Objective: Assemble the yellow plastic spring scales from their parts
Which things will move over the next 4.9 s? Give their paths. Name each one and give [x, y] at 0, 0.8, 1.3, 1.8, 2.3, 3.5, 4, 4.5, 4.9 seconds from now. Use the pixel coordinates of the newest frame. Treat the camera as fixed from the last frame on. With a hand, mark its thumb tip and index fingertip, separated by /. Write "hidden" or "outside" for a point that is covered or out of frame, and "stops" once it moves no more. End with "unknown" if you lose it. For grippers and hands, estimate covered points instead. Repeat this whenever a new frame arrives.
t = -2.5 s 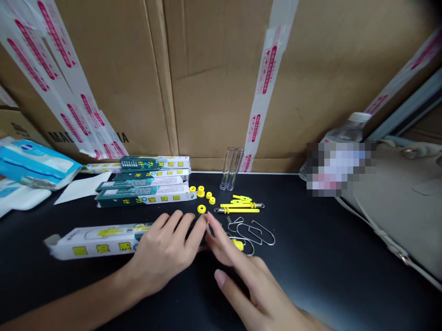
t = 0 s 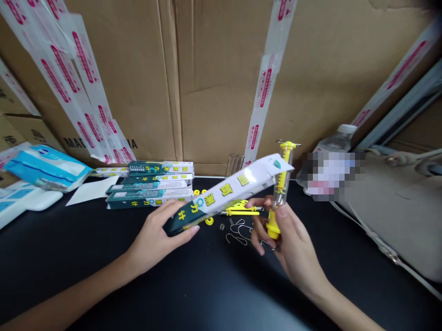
green and white product box: [224, 194] [183, 192] [183, 202] stops
assembled yellow spring scale: [281, 188] [287, 181] [298, 180] [319, 150] [267, 169] [262, 176] [282, 163] [308, 143] [330, 126]
left hand: [194, 225]/[193, 208] [164, 202]/[165, 191] [165, 201]/[161, 221] [166, 202]/[169, 222] [164, 205]/[164, 226] [161, 203]/[166, 224] [161, 200]/[167, 221] stops
right hand: [274, 203]/[260, 206] [303, 186]/[304, 179] [315, 176]/[321, 162] [320, 122]/[323, 108] [238, 175]/[252, 178] [225, 193]/[249, 182] [253, 173]/[271, 156] unknown

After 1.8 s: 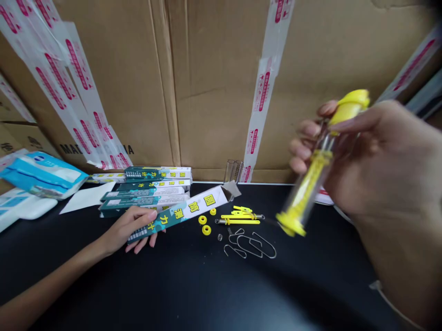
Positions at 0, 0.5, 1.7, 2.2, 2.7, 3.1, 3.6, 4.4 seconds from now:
assembled yellow spring scale: [321, 161] [264, 182] [259, 188] [280, 177] [308, 156] [333, 136] [322, 138] [251, 172]
right hand: [321, 130]/[324, 116] [233, 187]/[249, 190] [220, 205]/[245, 194] [248, 187]/[268, 167] unknown

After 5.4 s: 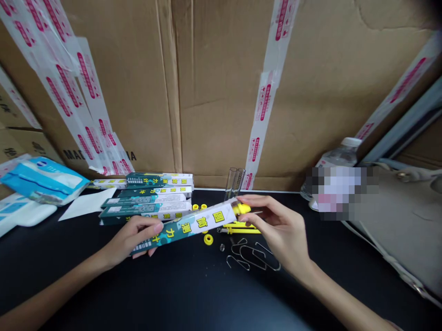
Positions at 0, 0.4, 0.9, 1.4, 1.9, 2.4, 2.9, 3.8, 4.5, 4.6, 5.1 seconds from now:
assembled yellow spring scale: [207, 221] [208, 220] [210, 213] [220, 211] [218, 213] [211, 210] [230, 204] [212, 221] hidden hidden hidden
right hand: [240, 216]/[242, 208] [246, 212]/[239, 205] [250, 201]/[246, 185] [263, 191]/[265, 192] [247, 205]/[248, 211] [247, 204]/[240, 197] [262, 188]/[260, 187] [240, 215]/[242, 197] [237, 216]/[233, 217] [236, 218]/[230, 216] [240, 216]/[240, 193]

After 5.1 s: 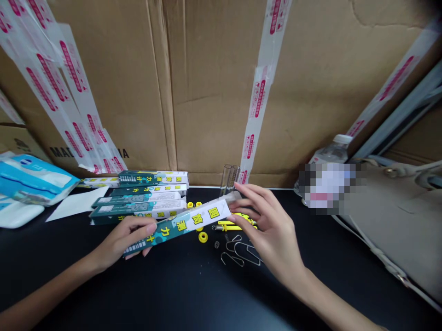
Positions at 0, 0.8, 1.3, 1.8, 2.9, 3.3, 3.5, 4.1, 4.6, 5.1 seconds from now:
green and white product box: [177, 226] [177, 226] [178, 226] [179, 228] [175, 230] [171, 235] [177, 231] [145, 185] stops
left hand: [158, 226]/[155, 247] [160, 225]/[152, 248] [160, 226]/[154, 247] [162, 229]/[153, 249] [139, 204]/[158, 217] [132, 212]/[135, 231] [154, 225]/[154, 222] [135, 192]/[134, 182] [139, 185]/[135, 176] [143, 195]/[148, 176]
right hand: [233, 213]/[233, 190] [231, 216]/[235, 191] [231, 210]/[230, 196] [232, 212]/[229, 201] [228, 224]/[231, 225] [227, 234]/[228, 236] [234, 225]/[236, 224] [234, 235]/[225, 224] [243, 237]/[229, 228] [257, 212]/[250, 208]

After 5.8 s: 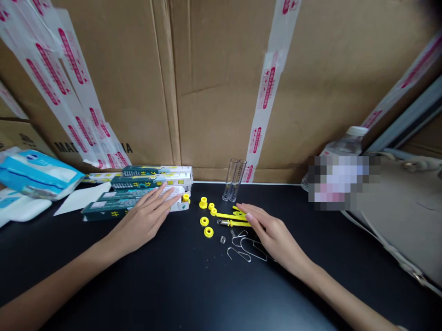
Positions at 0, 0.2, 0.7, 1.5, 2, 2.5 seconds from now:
green and white product box: [135, 210] [131, 209] [128, 211] [123, 213] [125, 209] [125, 209]
yellow plastic end cap: [186, 198] [185, 199] hidden hidden [197, 210] [197, 211]
left hand: [166, 210]/[182, 196] [178, 207]/[182, 193] [189, 199]/[192, 196] [191, 213]/[203, 210] [203, 228]/[208, 222] [202, 252]/[215, 255]
right hand: [246, 215]/[235, 207] [245, 216]/[235, 208] [247, 214]/[237, 207] [247, 219]/[240, 216] [257, 223]/[246, 221] [248, 229]/[239, 225]

